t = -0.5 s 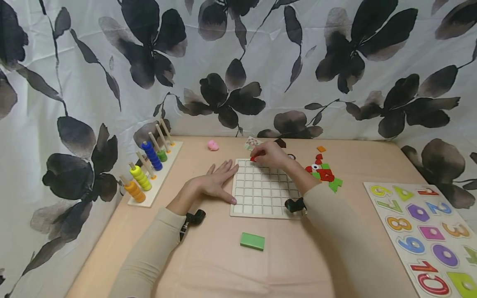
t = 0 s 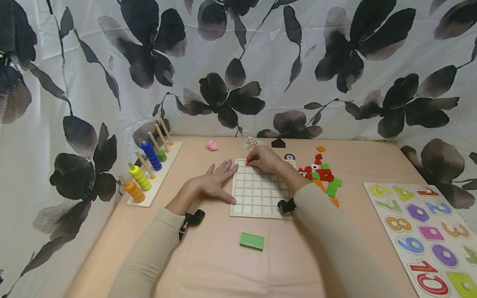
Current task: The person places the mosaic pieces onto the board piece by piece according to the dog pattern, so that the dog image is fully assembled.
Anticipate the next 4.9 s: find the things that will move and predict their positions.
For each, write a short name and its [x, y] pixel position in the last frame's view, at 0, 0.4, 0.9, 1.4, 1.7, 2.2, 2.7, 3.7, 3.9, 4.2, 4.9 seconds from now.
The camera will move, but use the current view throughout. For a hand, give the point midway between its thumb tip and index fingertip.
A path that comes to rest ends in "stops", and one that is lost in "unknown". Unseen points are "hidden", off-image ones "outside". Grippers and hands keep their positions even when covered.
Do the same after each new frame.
orange square mosaic piece: [320, 149] [320, 149] [320, 151] [319, 153] [312, 146] [259, 163] stops
red quarter-circle mosaic piece: [325, 172] [325, 172] [325, 172] [325, 172] [325, 172] [325, 172] [325, 172] [325, 172] [326, 175] [326, 173] [265, 163]
right hand: [246, 163] [251, 161] [316, 143] [321, 154] [311, 145] [259, 161] [255, 163] [327, 171] [327, 172] [327, 172] [264, 162]

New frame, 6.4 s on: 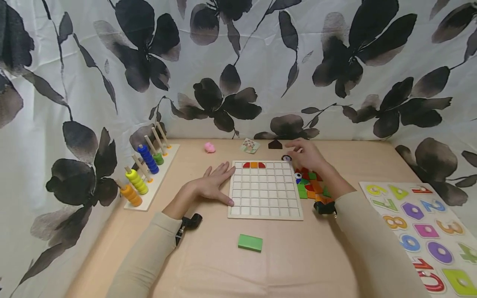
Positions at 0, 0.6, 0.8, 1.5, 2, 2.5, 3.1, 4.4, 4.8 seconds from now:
red quarter-circle mosaic piece: [313, 157] [313, 157] [314, 157] [251, 161] [238, 171] stops
white eye mosaic piece: [298, 175] [298, 175] [298, 175] [298, 175] [298, 175] [298, 175] [298, 175] [278, 167] [252, 170]
right hand: [286, 150] [312, 157] [313, 157] [252, 160] [237, 170] [238, 168] [290, 171] [275, 165] [250, 169]

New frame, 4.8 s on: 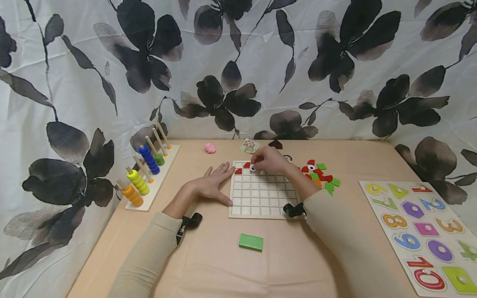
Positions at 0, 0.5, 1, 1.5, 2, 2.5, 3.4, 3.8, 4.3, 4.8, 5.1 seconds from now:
red triangle mosaic piece: [298, 167] [298, 167] [298, 167] [298, 167] [298, 167] [297, 168] [274, 160] [255, 168] stops
right hand: [251, 166] [244, 169] [245, 167] [283, 153] [311, 162] [296, 168] [275, 160] [253, 169] [253, 168] [254, 168] [274, 157]

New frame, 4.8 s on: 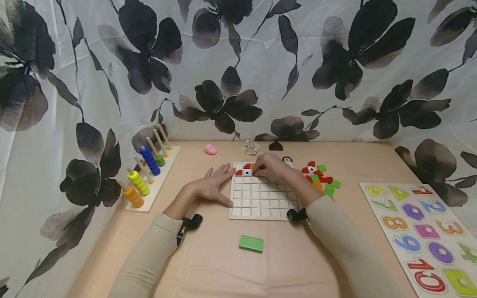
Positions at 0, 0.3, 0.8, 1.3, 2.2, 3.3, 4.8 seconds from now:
white eye mosaic piece: [312, 169] [312, 169] [312, 169] [311, 169] [274, 165] [260, 180] [260, 180]
red quarter-circle mosaic piece: [312, 164] [312, 164] [312, 164] [312, 164] [312, 164] [312, 164] [292, 163]
right hand: [253, 173] [273, 162] [310, 165] [309, 169] [273, 164] [269, 170] [290, 162]

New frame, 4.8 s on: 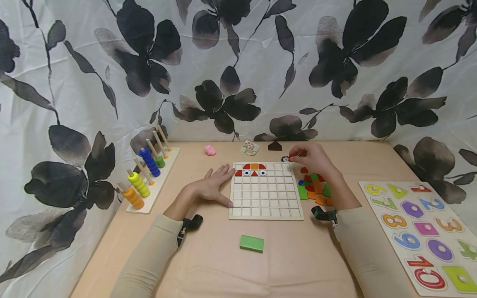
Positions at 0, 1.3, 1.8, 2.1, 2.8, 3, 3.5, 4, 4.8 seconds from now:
red quarter-circle mosaic piece: [291, 158] [268, 179] stops
green square mosaic piece: [334, 187] [334, 187] [334, 187] [334, 187] [331, 188] [312, 174] [241, 177] [233, 183] [233, 185]
right hand: [290, 157] [268, 176] [317, 171] [335, 188] [332, 185] [312, 172] [242, 174] [232, 181] [248, 175]

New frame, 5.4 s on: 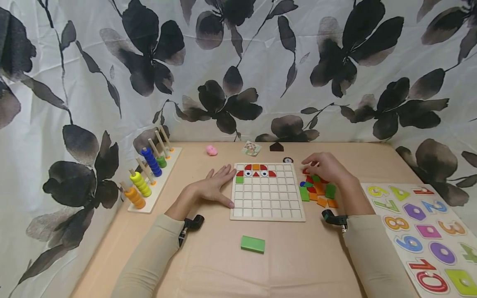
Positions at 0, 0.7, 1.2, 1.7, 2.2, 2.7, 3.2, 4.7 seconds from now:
red quarter-circle mosaic piece: [306, 171] [303, 168] [251, 177] [247, 181] stops
red quarter-circle mosaic piece: [309, 180] [309, 180] [309, 180] [309, 180] [309, 180] [309, 180] [309, 180] [265, 180]
right hand: [304, 167] [301, 168] [252, 179] [245, 184] [248, 181] [295, 161] [306, 179] [261, 180]

